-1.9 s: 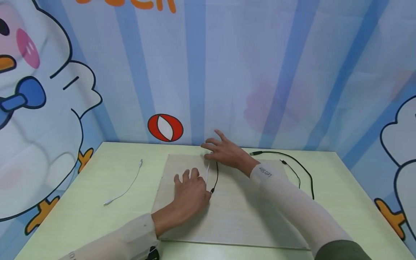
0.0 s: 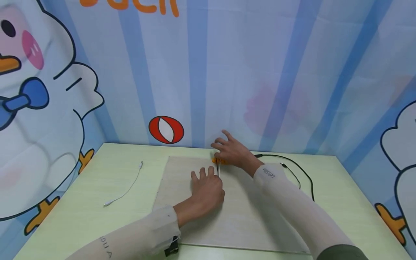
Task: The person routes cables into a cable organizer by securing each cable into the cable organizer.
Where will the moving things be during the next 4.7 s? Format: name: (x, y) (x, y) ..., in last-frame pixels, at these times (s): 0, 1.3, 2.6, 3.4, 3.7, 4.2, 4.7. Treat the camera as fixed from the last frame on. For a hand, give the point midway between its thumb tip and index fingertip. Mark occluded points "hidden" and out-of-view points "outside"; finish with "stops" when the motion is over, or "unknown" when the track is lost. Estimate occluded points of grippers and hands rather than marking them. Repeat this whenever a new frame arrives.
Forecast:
left hand: (218, 186) (220, 188) (220, 184) (204, 181) (196, 181) (182, 182) (170, 183)
right hand: (220, 154) (219, 154) (218, 153) (209, 155) (203, 158) (195, 160) (186, 162)

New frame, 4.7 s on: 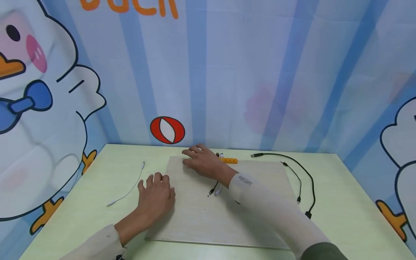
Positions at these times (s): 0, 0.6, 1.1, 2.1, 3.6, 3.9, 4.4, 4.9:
thin white cable: (133, 188) (133, 188) (133, 188) (133, 188) (147, 194) stops
left hand: (172, 182) (161, 184) (144, 187) (122, 193) (133, 198) (132, 199) stops
right hand: (187, 162) (178, 163) (174, 164) (171, 168) (158, 171) (156, 173) (156, 173) (161, 170)

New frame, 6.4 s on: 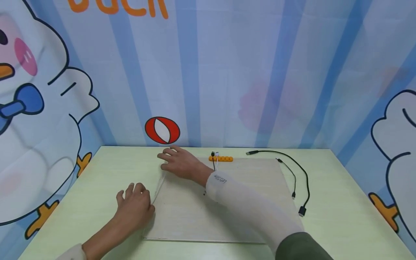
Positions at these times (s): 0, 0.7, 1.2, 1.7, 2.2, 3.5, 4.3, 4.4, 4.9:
thin white cable: (158, 189) (172, 187) (179, 183) (187, 180) (193, 179) (210, 171) (218, 167) stops
left hand: (154, 199) (167, 197) (175, 194) (182, 190) (190, 189) (205, 184) (215, 180) stops
right hand: (170, 165) (179, 163) (185, 160) (192, 158) (198, 157) (211, 154) (219, 152) stops

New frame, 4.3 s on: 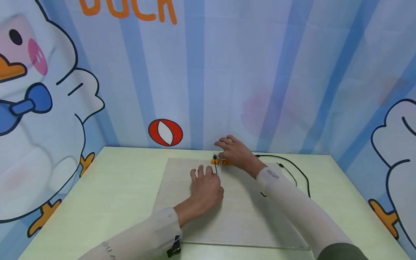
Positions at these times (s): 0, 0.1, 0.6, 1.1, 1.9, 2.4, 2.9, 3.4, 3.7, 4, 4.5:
left hand: (217, 183) (218, 183) (220, 182) (221, 185) (221, 187) (222, 187) (225, 179) (226, 170) (223, 165) (229, 161) (240, 158)
right hand: (221, 154) (221, 155) (220, 155) (222, 155) (221, 157) (224, 157) (232, 157) (243, 161) (249, 167) (255, 173) (268, 183)

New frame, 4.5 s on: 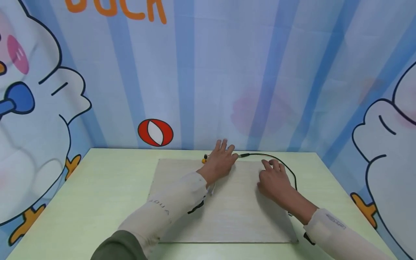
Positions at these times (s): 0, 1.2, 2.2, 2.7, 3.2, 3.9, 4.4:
left hand: (231, 157) (254, 159) (262, 160) (269, 161) (269, 163) (271, 158) (261, 159)
right hand: (258, 180) (276, 189) (280, 189) (280, 189) (283, 187) (284, 188) (280, 188)

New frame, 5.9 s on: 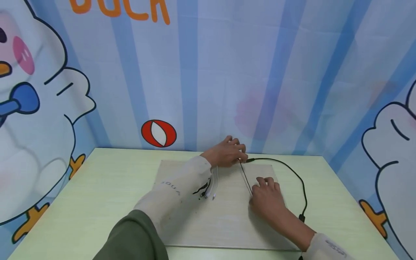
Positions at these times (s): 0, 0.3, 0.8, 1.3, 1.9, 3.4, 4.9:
short thin black cable: (246, 178) (240, 177) (232, 176) (226, 176) (224, 177) (224, 180) (223, 172)
left hand: (238, 159) (232, 157) (226, 156) (222, 157) (220, 156) (226, 154) (271, 170)
right hand: (252, 192) (247, 191) (237, 189) (229, 187) (226, 186) (230, 189) (285, 203)

